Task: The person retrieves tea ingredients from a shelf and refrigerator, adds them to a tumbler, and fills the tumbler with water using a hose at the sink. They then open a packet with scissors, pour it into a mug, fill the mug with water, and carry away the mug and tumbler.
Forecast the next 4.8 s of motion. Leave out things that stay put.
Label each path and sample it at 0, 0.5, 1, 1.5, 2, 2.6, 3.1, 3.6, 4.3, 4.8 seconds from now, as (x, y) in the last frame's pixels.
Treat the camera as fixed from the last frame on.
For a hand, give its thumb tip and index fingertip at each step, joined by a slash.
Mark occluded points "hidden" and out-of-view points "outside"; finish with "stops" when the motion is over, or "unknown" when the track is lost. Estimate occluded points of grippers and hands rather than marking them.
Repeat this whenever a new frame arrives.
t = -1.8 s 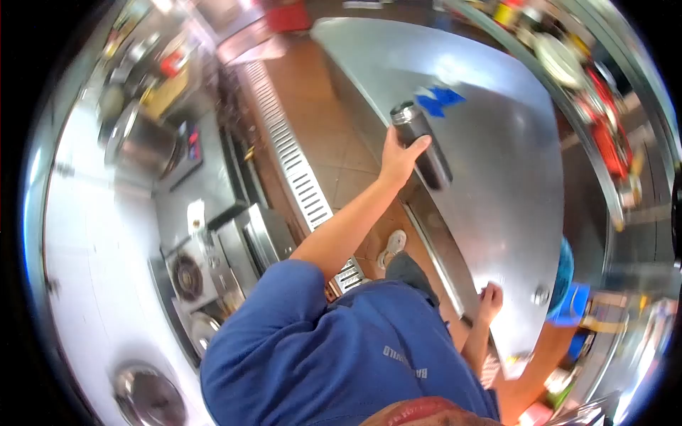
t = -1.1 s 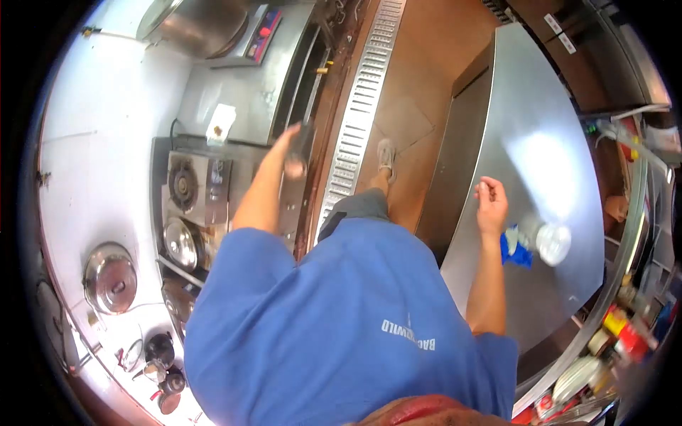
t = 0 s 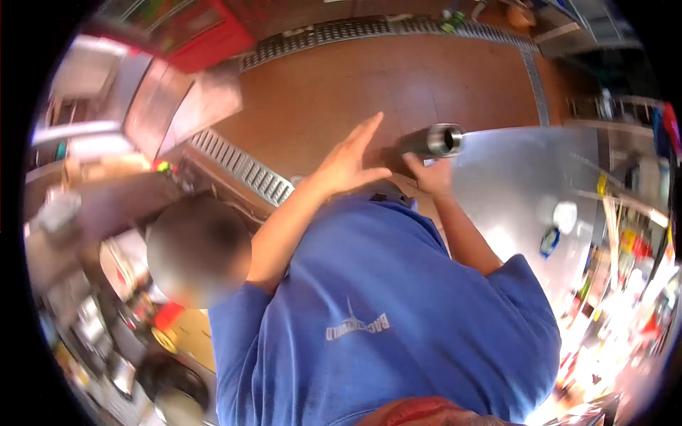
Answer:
dark steel tumbler: (428, 144) (469, 164) hidden hidden hidden hidden hidden hidden hidden hidden
left hand: (384, 167)/(376, 119) (222, 85)/(223, 76) (145, 141)/(148, 140) (109, 158)/(112, 157) (85, 157)/(88, 156) (76, 161)/(78, 161) (79, 145)/(81, 145) (63, 147)/(64, 148) unknown
right hand: (409, 159)/(420, 142) (471, 169)/(483, 188) (270, 54)/(271, 55) (116, 81)/(118, 79) unknown

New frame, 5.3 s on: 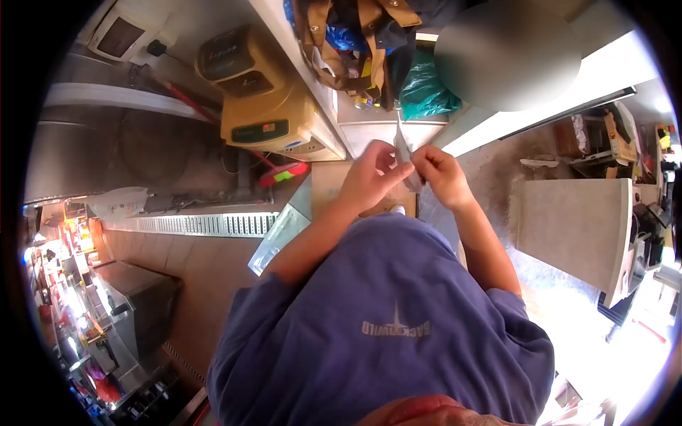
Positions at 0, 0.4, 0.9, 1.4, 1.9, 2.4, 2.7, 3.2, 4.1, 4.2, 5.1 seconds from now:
silver pouch with yellow label: (405, 154) (398, 154) (379, 143) (383, 140) (392, 155) (371, 145) (372, 138) (374, 124) (417, 141) (424, 137) (557, 152)
small tea bag: hidden hidden hidden hidden (441, 169) hidden hidden hidden (473, 141) (476, 147) hidden
left hand: (408, 170)/(390, 151) (387, 161)/(382, 169) (403, 163)/(397, 164) (397, 166)/(391, 167) (389, 156)/(383, 157) (392, 157)/(388, 156) (399, 160)/(394, 155) (378, 152)/(373, 149) (412, 140)/(405, 141) (421, 135)/(412, 134) (615, 142)/(612, 129)
right hand: (418, 158)/(414, 163) (425, 160)/(429, 160) (403, 164)/(405, 161) (397, 166)/(401, 164) (441, 151)/(437, 145) (399, 159)/(395, 150) (392, 158)/(392, 147) (377, 150)/(378, 144) (488, 124)/(476, 122) (490, 131)/(476, 130) (611, 180)/(607, 178)

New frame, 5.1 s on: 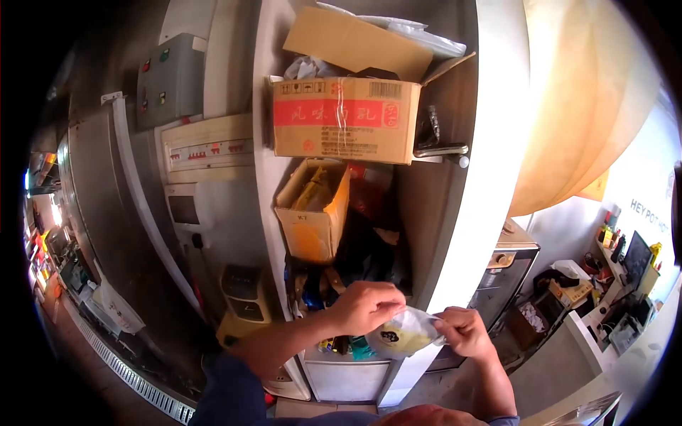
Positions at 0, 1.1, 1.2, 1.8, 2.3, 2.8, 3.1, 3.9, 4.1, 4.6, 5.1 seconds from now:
small tea bag: hidden hidden hidden hidden (222, 395) (141, 390) (105, 394) hidden hidden hidden hidden
left hand: (403, 308)/(401, 304) (169, 333)/(165, 327) (160, 364)/(160, 362) (191, 381)/(192, 382) (201, 425)/outside outside (103, 403)/(106, 403) unknown
right hand: (437, 327)/(439, 328) (406, 41)/(417, 37) (407, 40)/(419, 37) (259, 187)/(262, 159) (222, 394)/(218, 389) (141, 389)/(139, 389) (105, 393)/(104, 394) unknown

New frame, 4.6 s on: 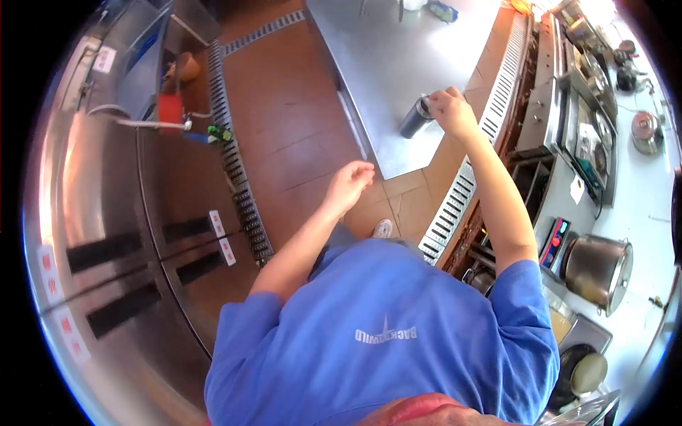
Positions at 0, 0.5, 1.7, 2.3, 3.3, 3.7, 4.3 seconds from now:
red-framed glass refrigerator door: outside outside outside outside outside (166, 386) (137, 348)
left hand: (370, 174)/(373, 170) (416, 132)/(410, 97) (444, 304)/(448, 297) outside outside outside unknown
right hand: (437, 107)/(436, 96) (443, 108)/(443, 104) (312, 402)/(313, 402) outside outside outside (251, 412)/(243, 404)

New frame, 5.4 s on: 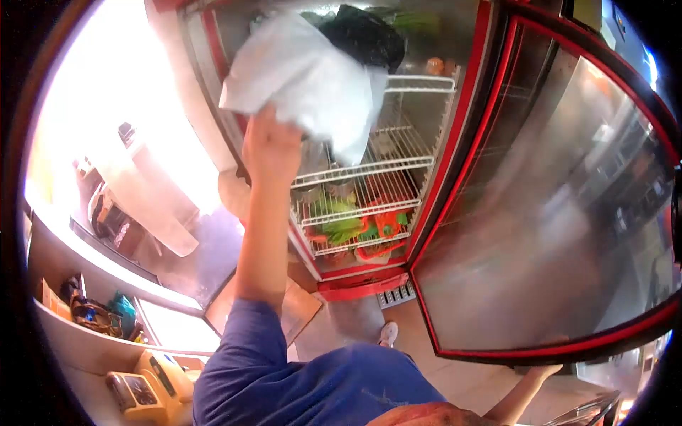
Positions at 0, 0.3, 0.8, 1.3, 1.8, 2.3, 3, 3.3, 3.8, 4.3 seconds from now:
red-framed glass refrigerator door: (549, 202) (532, 230) (380, 184) stops
white resealable pouch: (309, 85) (291, 278) (283, 382) (490, 350) (576, 339) (598, 362) (609, 343) (606, 340) (605, 348) (602, 351)
left hand: (268, 117)/(271, 109) (261, 284)/(267, 277) (255, 385)/(259, 383) (474, 333)/(467, 336) (578, 335)/(575, 338) (598, 353)/(596, 351) (604, 356)/(604, 353) (603, 349)/(602, 346) (608, 341)/(606, 340) (603, 349)/(600, 348)
right hand: (566, 350)/(559, 341) (510, 384)/(502, 370) (359, 381)/(350, 370) (509, 358)/(506, 356) (577, 341)/(575, 344) (599, 371)/(600, 372) (595, 343)/(596, 341) (587, 344)/(587, 343) (608, 352)/(608, 349) (609, 362)/(611, 360)

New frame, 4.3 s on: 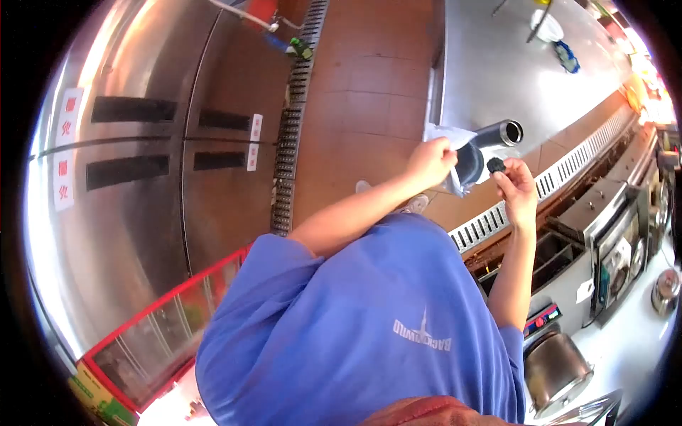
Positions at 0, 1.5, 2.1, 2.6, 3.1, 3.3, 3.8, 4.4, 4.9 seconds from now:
white resealable pouch: (456, 158) (358, 122) (334, 89) (319, 97) (323, 101) (313, 91) (286, 59) (279, 51) (289, 47)
left hand: (455, 154)/(447, 155) (356, 124)/(354, 132) (331, 98)/(327, 105) (315, 104)/(312, 109) (316, 108)/(315, 113) (306, 97)/(306, 101) (279, 66)/(279, 67) (272, 56)/(271, 58) (280, 51)/(280, 52)
right hand: (496, 174)/(503, 164) (523, 142)/(529, 135) (449, 138)/(452, 146) (421, 186)/(423, 187) (418, 187)/(419, 188) (417, 186)/(418, 189) (438, 19)/(452, 12) (455, 27)/(481, 24) (454, 27)/(480, 21)

